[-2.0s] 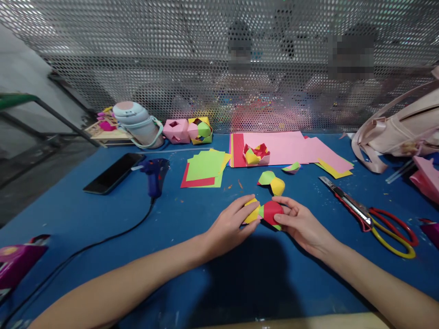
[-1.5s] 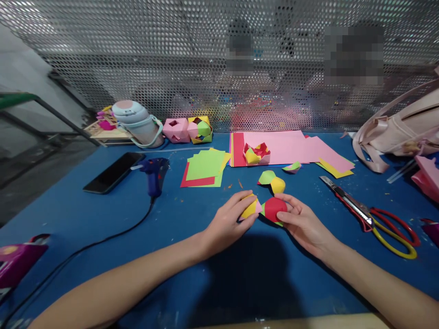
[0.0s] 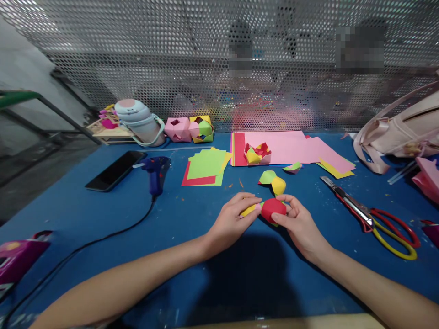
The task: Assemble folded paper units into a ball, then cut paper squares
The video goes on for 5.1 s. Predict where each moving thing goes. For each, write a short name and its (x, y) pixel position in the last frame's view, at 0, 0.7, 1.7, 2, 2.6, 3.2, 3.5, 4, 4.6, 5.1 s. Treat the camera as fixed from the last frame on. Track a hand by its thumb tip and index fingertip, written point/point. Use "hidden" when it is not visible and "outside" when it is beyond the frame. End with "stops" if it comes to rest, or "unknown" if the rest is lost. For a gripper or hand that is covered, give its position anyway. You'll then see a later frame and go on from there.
left hand: (259, 208)/(264, 202) (258, 206)/(262, 204) (257, 206)/(260, 199) (255, 207)/(260, 205) (257, 209)/(262, 203) (251, 211)/(257, 190) (259, 220)/(260, 199) (258, 222)/(265, 204) (263, 224)/(265, 198) (260, 225)/(265, 204)
right hand: (271, 214)/(277, 200) (271, 215)/(276, 200) (270, 215)/(276, 201) (270, 216)/(276, 201) (272, 213)/(277, 199) (273, 211)/(276, 199) (277, 209)/(279, 197) (276, 211)/(276, 200) (278, 208)/(275, 199) (272, 213)/(268, 203)

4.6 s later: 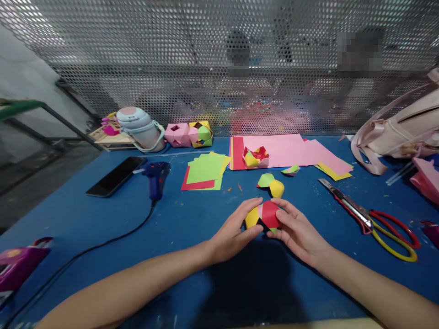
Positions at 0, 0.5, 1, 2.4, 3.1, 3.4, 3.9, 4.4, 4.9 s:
left hand: (261, 227)/(263, 201) (259, 228)/(263, 207) (255, 220)/(261, 211) (256, 218)/(257, 209) (255, 221)/(260, 210) (255, 223)/(262, 208) (256, 225)/(257, 207) stops
right hand: (276, 211)/(273, 202) (270, 216)/(267, 206) (267, 215)/(261, 207) (267, 234)/(264, 205) (268, 233)/(262, 206) (268, 234)/(260, 208) (268, 233)/(263, 204) stops

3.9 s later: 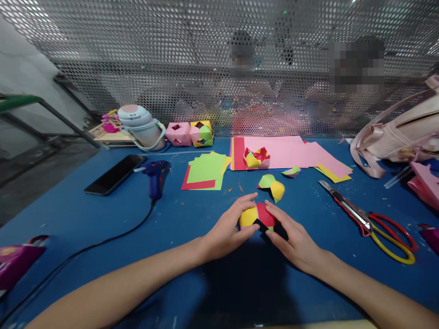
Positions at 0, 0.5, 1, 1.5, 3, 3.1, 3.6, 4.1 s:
red and yellow folded paper section: (258, 217) (258, 217) (258, 217) (261, 211) (285, 231) (285, 230) (283, 226) (283, 227)
green and yellow folded paper section: (272, 186) (272, 186) (272, 186) (272, 186) (276, 187) (277, 187) (268, 184) (256, 190)
left hand: (257, 226)/(258, 208) (258, 226)/(260, 208) (257, 224)/(259, 207) (255, 217)/(257, 198) (282, 200)/(278, 176) (285, 201)/(284, 179) (271, 195)/(276, 186) (254, 201)/(261, 184)
right hand: (269, 234)/(264, 205) (268, 236)/(264, 205) (269, 234)/(264, 205) (271, 224)/(266, 203) (287, 257)/(278, 212) (297, 262)/(278, 217) (288, 244)/(271, 214) (298, 244)/(270, 213)

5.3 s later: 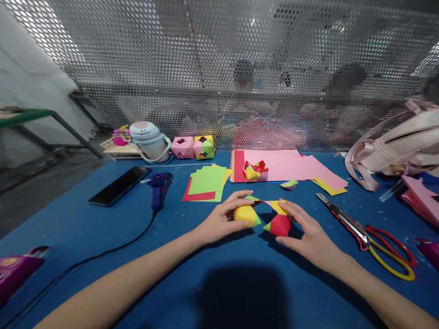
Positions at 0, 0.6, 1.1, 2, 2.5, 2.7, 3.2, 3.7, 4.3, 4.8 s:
red and yellow folded paper section: (279, 219) (276, 227) (275, 224) (271, 223) (272, 227) (272, 232) (271, 236) (269, 236) (267, 232) (271, 221)
green and yellow folded paper section: (248, 212) (249, 220) (249, 221) (251, 222) (251, 225) (250, 231) (250, 235) (249, 235) (248, 232) (253, 217)
left hand: (248, 225)/(255, 205) (251, 239)/(260, 216) (253, 231)/(260, 210) (250, 228)/(255, 204) (257, 238)/(257, 206) (258, 245)/(259, 212) (259, 258)/(261, 219) (253, 250)/(260, 216) (253, 231)/(260, 215) (249, 212)/(256, 199)
right hand: (279, 236)/(277, 204) (277, 245)/(274, 211) (274, 239)/(273, 208) (268, 237)/(266, 207) (268, 249)/(268, 210) (269, 257)/(269, 216) (266, 263)/(269, 226) (264, 261)/(266, 224) (268, 253)/(266, 216) (274, 217)/(267, 206)

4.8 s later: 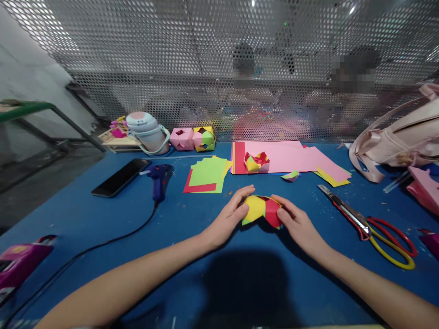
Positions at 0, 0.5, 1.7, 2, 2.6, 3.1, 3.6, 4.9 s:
red and yellow folded paper section: (272, 212) (265, 205) (268, 206) (270, 207) (270, 210) (271, 213) (270, 217) (305, 206)
green and yellow folded paper section: (254, 208) (245, 203) (248, 202) (248, 204) (249, 209) (248, 210) (248, 212) (289, 202)
left hand: (249, 203)/(257, 190) (243, 188)/(249, 187) (262, 214)/(248, 181) (259, 211)/(247, 185) (262, 219)/(252, 192) (260, 222)/(251, 191) (258, 219)/(250, 194) (258, 172)/(256, 157)
right hand: (275, 208)/(268, 197) (275, 202)/(267, 185) (278, 194)/(265, 187) (261, 221)/(266, 187) (259, 221)/(267, 192) (260, 227)/(266, 194) (259, 232)/(263, 197) (307, 199)/(312, 177)

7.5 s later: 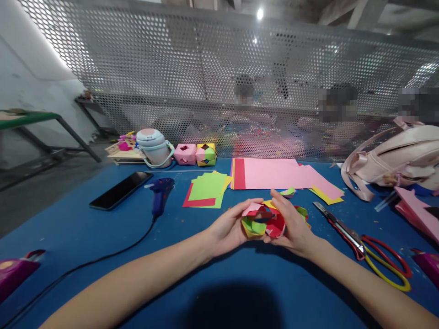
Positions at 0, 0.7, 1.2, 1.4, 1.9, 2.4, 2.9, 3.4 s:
pink, red and yellow paper half-ball: (263, 221) (257, 235) (248, 258) stops
left hand: (252, 200)/(263, 201) (250, 227)/(258, 215) (240, 283)/(252, 237) (239, 282)/(247, 243) (235, 277)/(245, 247) (232, 279)/(245, 248) (230, 286)/(245, 246) (234, 282)/(246, 245)
right hand: (266, 242)/(272, 200) (272, 243)/(268, 226) (268, 278)/(260, 250) (268, 266)/(259, 245) (270, 262)/(259, 250) (271, 265)/(257, 255) (269, 275)/(258, 261) (262, 281)/(257, 245)

